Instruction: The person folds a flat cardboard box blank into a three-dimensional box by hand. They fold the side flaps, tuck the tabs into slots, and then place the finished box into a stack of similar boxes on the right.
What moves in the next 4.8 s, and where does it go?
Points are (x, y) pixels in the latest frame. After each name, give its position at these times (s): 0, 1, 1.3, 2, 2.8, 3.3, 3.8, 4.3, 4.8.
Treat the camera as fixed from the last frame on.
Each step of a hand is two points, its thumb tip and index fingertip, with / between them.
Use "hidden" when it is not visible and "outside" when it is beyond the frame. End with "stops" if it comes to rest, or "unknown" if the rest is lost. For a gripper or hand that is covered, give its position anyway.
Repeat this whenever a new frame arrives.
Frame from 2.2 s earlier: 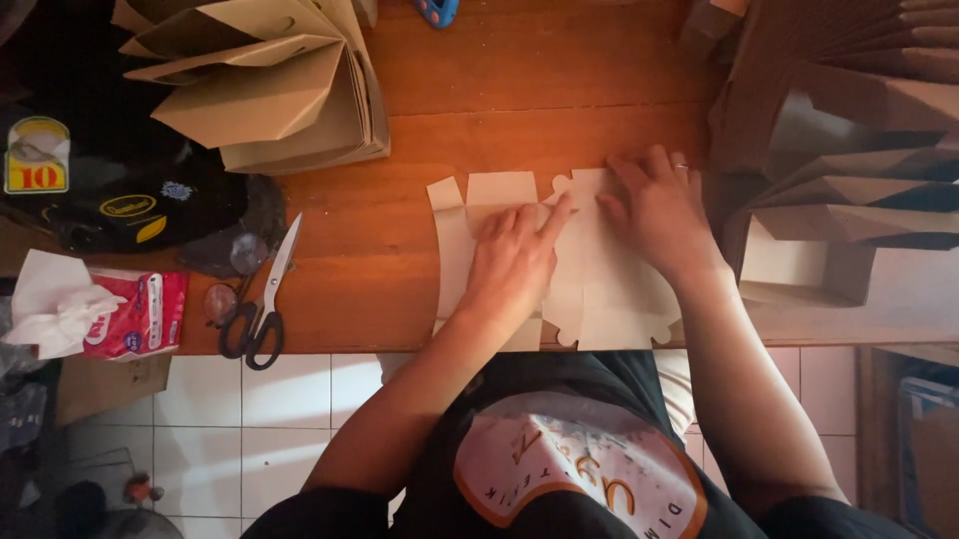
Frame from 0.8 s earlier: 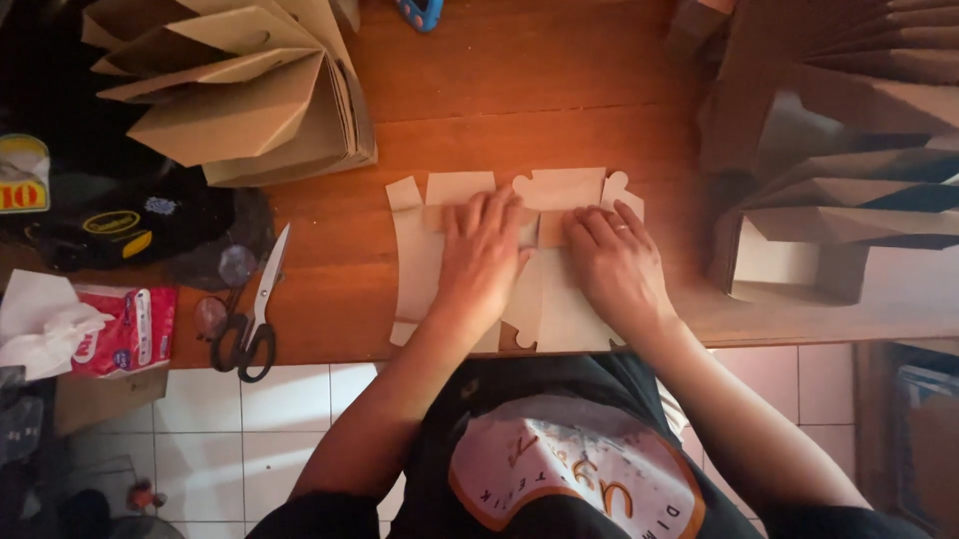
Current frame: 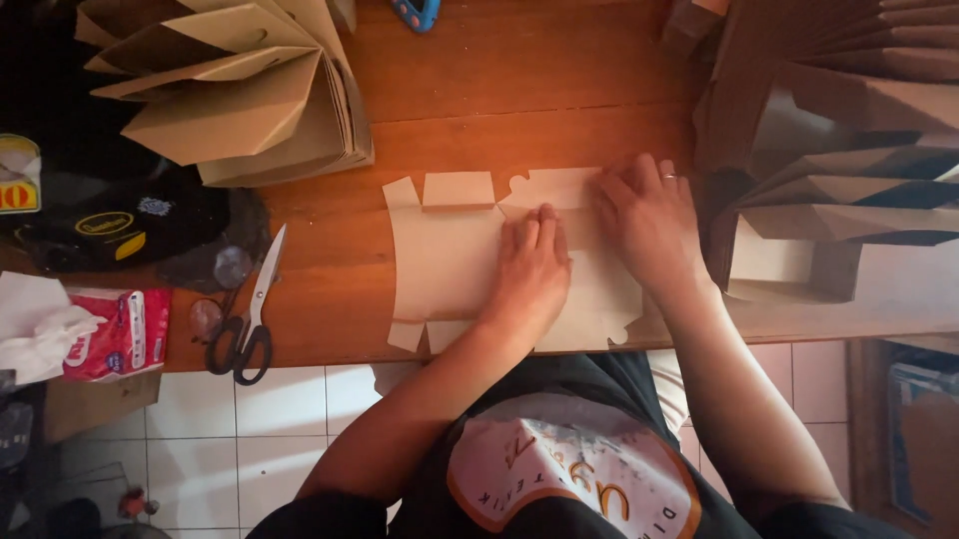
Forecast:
left hand: (569, 267)/(559, 219) (544, 302)/(550, 261) (502, 335)/(498, 301) (495, 358)/(498, 304) (489, 318)/(487, 304) (490, 320)/(486, 308) (486, 320)/(491, 303) (515, 320)/(499, 305) (518, 318)/(512, 296)
right hand: (598, 198)/(602, 184) (568, 272)/(576, 228) (553, 267)/(562, 224) (553, 262)/(545, 234) (510, 321)/(509, 291) (524, 335)/(528, 319) (521, 311)/(516, 308) (528, 311)/(535, 254) (545, 333)/(543, 262)

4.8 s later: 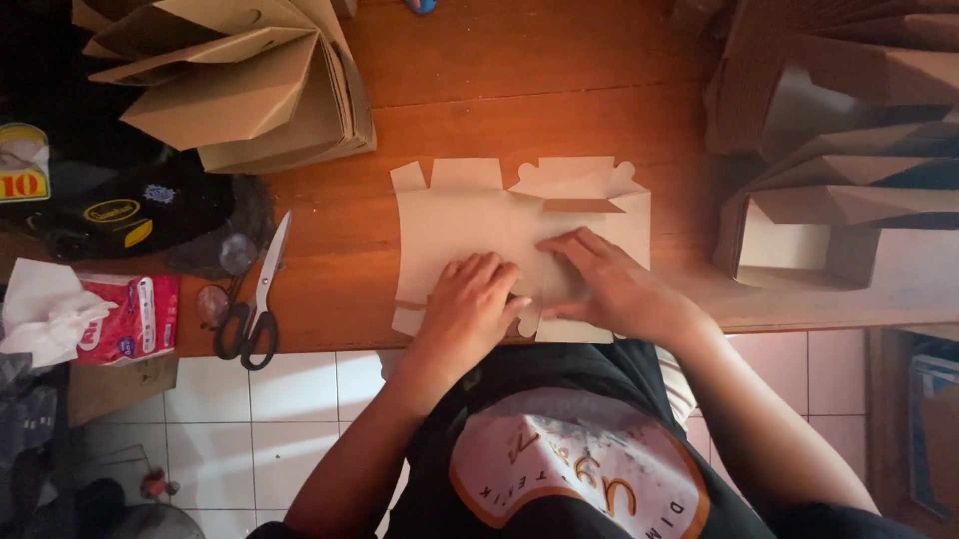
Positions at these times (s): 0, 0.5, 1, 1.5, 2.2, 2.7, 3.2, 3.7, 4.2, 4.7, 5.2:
brown cardboard box blank: (523, 244) (525, 245) (524, 245) (526, 241) (522, 245) (522, 241) (522, 240) (520, 239) (521, 243) (522, 246) (542, 214)
left hand: (520, 306)/(514, 284) (521, 304)/(515, 296) (516, 311)/(525, 284) (550, 290)/(537, 283) (577, 329)/(570, 304) (587, 295)/(588, 275) (587, 296)/(589, 283) (582, 294)/(586, 279) (578, 293)/(588, 264) (580, 308)/(592, 291) (498, 300)/(509, 282)
right hand: (547, 321)/(546, 249) (569, 351)/(558, 296) (584, 320)/(575, 309) (585, 296)/(585, 265) (592, 299)/(616, 251) (598, 329)/(614, 254) (604, 312)/(621, 305) (621, 303)/(621, 301) (623, 293)/(648, 271) (618, 258)/(647, 195) (653, 216)/(650, 226)

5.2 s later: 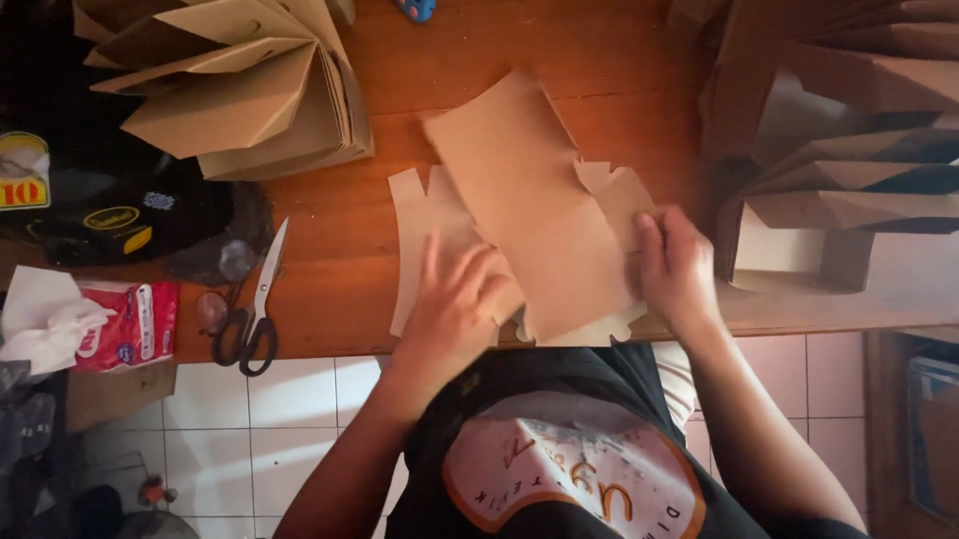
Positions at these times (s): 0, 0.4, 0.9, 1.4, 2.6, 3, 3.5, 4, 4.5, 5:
brown cardboard box blank: (536, 217) (530, 213) (525, 200) (529, 188) (527, 180) (538, 186) (535, 216) (538, 218) (535, 216) (540, 202)
left hand: (492, 304)/(503, 286) (497, 297)/(514, 291) (474, 294)/(497, 282) (494, 292)/(511, 271) (516, 249)/(505, 221) (466, 262)/(480, 236) (451, 262)/(504, 238) (466, 287)/(487, 265) (460, 302)/(486, 265) (471, 278)/(466, 272)
right hand: (646, 218)/(643, 228) (624, 248)/(638, 216) (581, 298)/(572, 277) (573, 271)/(582, 264) (583, 259)/(604, 203) (609, 277)/(611, 267) (622, 314)/(618, 299) (613, 329)/(584, 273) (604, 324)/(585, 264) (601, 279)/(614, 267)

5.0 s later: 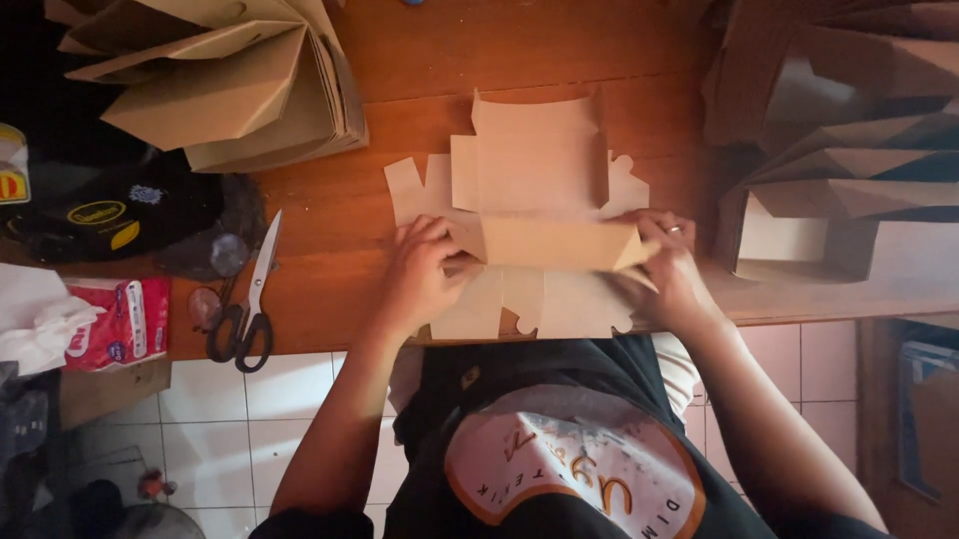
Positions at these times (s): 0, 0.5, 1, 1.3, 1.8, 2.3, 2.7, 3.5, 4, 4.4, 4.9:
brown cardboard box blank: (541, 195) (537, 179) (537, 178) (537, 178) (536, 176) (536, 176) (541, 182) (542, 189) (539, 236) (538, 245) (541, 251)
left hand: (471, 272)/(466, 266) (505, 225)/(445, 176) (524, 232)/(469, 179) (547, 234)/(501, 181) (487, 232)/(427, 183) (492, 236)/(459, 194) (468, 232)/(469, 215) (434, 213)/(445, 203) (443, 229)/(439, 201) (438, 227)/(425, 199) (491, 243)/(469, 211)
right hand: (603, 272)/(617, 260) (572, 230)/(648, 190) (577, 240)/(644, 172) (577, 240)/(640, 175) (580, 239)/(640, 174) (578, 241)/(633, 196) (574, 260)/(600, 255) (595, 264)/(601, 252) (606, 308)/(604, 271) (659, 247)/(626, 249) (603, 224)/(627, 187)

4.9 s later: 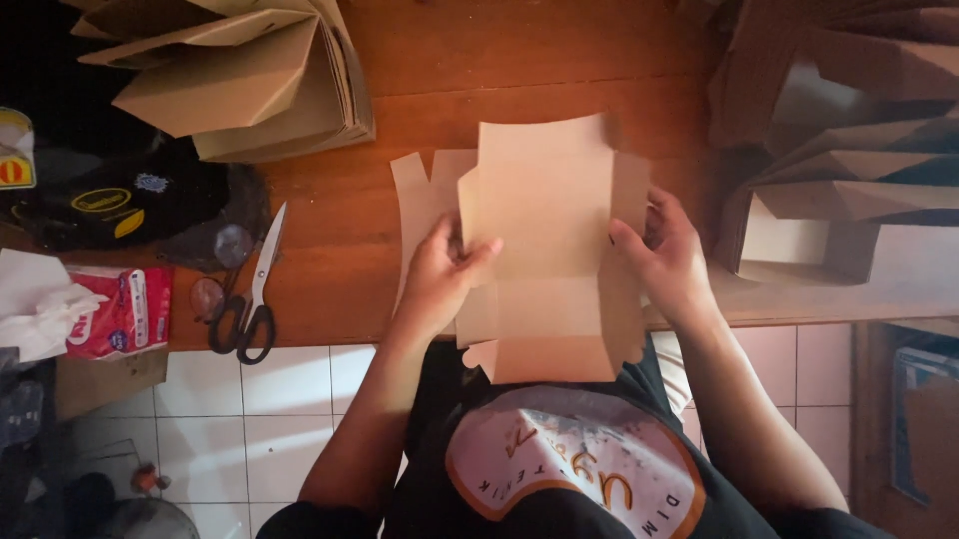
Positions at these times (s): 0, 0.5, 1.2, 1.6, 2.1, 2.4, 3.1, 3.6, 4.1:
brown cardboard box blank: (548, 250) (551, 255) (551, 294) (549, 294) (552, 294) (548, 272) (532, 251) (534, 265) (543, 269)
left hand: (499, 241)/(477, 209) (498, 250)/(488, 233) (481, 258)/(497, 252) (474, 313)/(514, 263) (478, 286)/(504, 245) (488, 211)/(464, 168) (473, 164)/(483, 124) (465, 200)/(487, 190) (544, 234)/(545, 178)
right hand: (610, 225)/(634, 189) (600, 246)/(620, 241) (606, 252)/(592, 241) (608, 295)/(582, 257) (629, 286)/(601, 229) (634, 211)/(638, 179) (577, 155)/(578, 112) (586, 174)/(581, 168) (589, 196)/(565, 176)

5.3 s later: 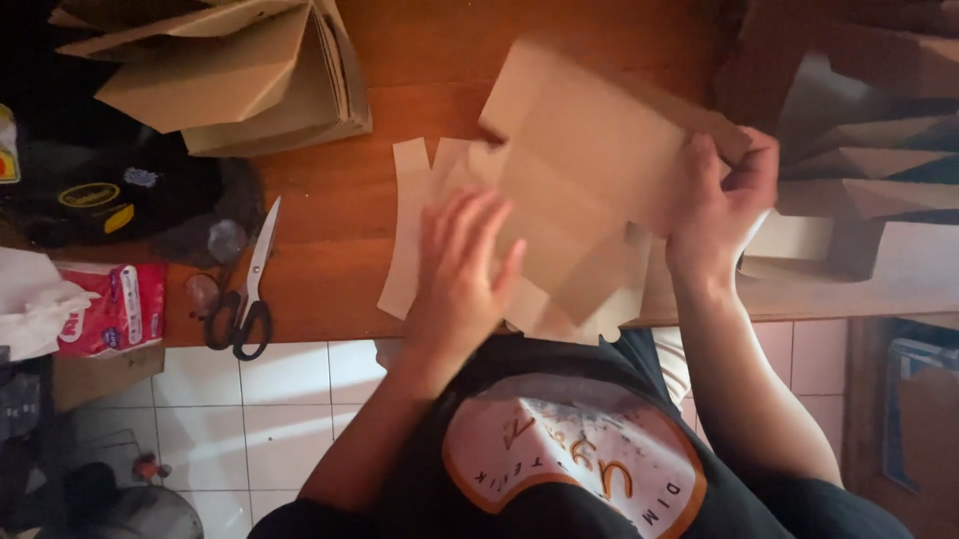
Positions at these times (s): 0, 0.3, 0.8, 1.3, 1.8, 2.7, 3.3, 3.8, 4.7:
brown cardboard box blank: (584, 187) (586, 172) (601, 176) (545, 199) (529, 204) (534, 172) (493, 175) (500, 191) (496, 249)
left hand: (523, 244)/(511, 204) (567, 280)/(575, 237) (546, 246)/(537, 229) (533, 243)/(531, 229) (524, 238)/(530, 238) (545, 235)/(547, 179) (533, 244)/(518, 183) (555, 243)/(551, 254) (564, 264)/(561, 242)
right hand: (703, 145)/(725, 142) (711, 139)/(729, 146) (573, 241)/(612, 196) (575, 240)/(556, 240) (573, 256)/(552, 244) (531, 314)/(563, 198) (582, 338)/(565, 281) (567, 282)/(581, 260) (588, 232)/(593, 196)

